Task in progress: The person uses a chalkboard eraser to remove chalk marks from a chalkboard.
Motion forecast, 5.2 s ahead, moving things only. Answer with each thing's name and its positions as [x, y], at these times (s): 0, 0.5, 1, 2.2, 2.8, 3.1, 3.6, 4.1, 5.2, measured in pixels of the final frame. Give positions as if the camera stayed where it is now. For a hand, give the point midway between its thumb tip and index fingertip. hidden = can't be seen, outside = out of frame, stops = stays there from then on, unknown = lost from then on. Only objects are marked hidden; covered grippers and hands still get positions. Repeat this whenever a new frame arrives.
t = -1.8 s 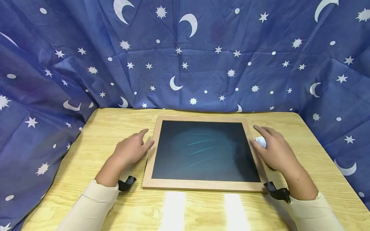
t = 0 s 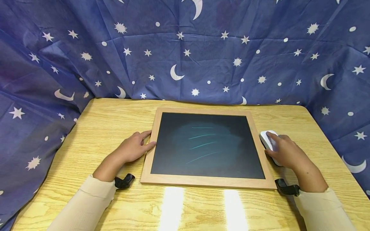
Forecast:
white chalkboard eraser: [272, 144] [272, 144] [272, 144] [266, 139] [246, 141] [232, 145] [212, 151] [191, 159] [192, 160]
right hand: [266, 142] [266, 142] [267, 140] [261, 135] [241, 140] [228, 145] [208, 153] [188, 161] [187, 164]

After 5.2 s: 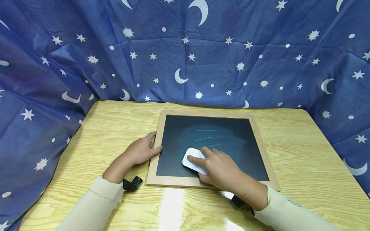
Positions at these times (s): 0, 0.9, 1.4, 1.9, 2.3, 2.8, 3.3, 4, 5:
white chalkboard eraser: [198, 162] [251, 157] [245, 155] [214, 157] [196, 162] [213, 156] [251, 155] [240, 156] [195, 163]
right hand: [192, 165] [244, 159] [240, 157] [210, 160] [191, 164] [208, 159] [245, 156] [237, 157] [191, 166]

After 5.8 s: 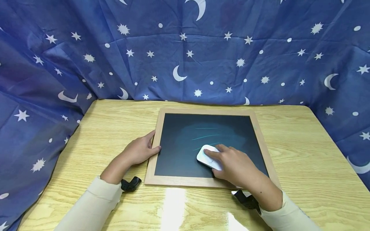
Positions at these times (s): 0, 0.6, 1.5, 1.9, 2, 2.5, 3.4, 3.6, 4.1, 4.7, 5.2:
white chalkboard eraser: [212, 158] [245, 153] [233, 154] [210, 157] [203, 157] [190, 157] [249, 145] [250, 145] [228, 144] [193, 157] [201, 155]
right hand: [208, 161] [239, 155] [227, 156] [205, 160] [197, 161] [185, 160] [241, 146] [243, 146] [222, 145] [188, 160] [195, 157]

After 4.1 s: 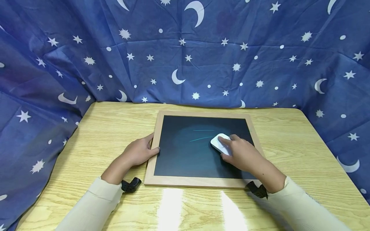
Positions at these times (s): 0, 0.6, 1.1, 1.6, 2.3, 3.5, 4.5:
white chalkboard eraser: [225, 145] [192, 158] [199, 156] [238, 150] [238, 155] [189, 159] [246, 148]
right hand: [220, 146] [187, 160] [194, 157] [232, 151] [231, 157] [181, 162] [237, 148]

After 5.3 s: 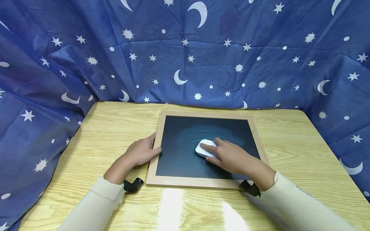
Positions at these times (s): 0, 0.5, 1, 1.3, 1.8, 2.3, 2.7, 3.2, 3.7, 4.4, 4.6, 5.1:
white chalkboard eraser: [210, 150] [190, 157] [202, 155] [222, 152] [240, 152] [215, 150] [190, 154] [192, 154] [234, 147] [233, 142] [221, 141] [197, 141]
right hand: [202, 152] [182, 160] [195, 157] [215, 154] [232, 153] [207, 152] [182, 157] [184, 158] [225, 148] [226, 143] [214, 142] [190, 143]

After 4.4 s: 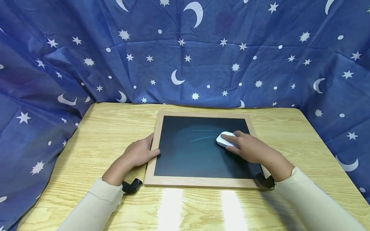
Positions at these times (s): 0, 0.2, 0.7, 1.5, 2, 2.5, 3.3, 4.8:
white chalkboard eraser: [231, 141] [219, 140] [195, 140] [211, 140] [238, 142] [231, 141] [189, 145] [231, 140]
right hand: [223, 142] [212, 141] [188, 143] [205, 140] [230, 143] [224, 142] [182, 148] [224, 142]

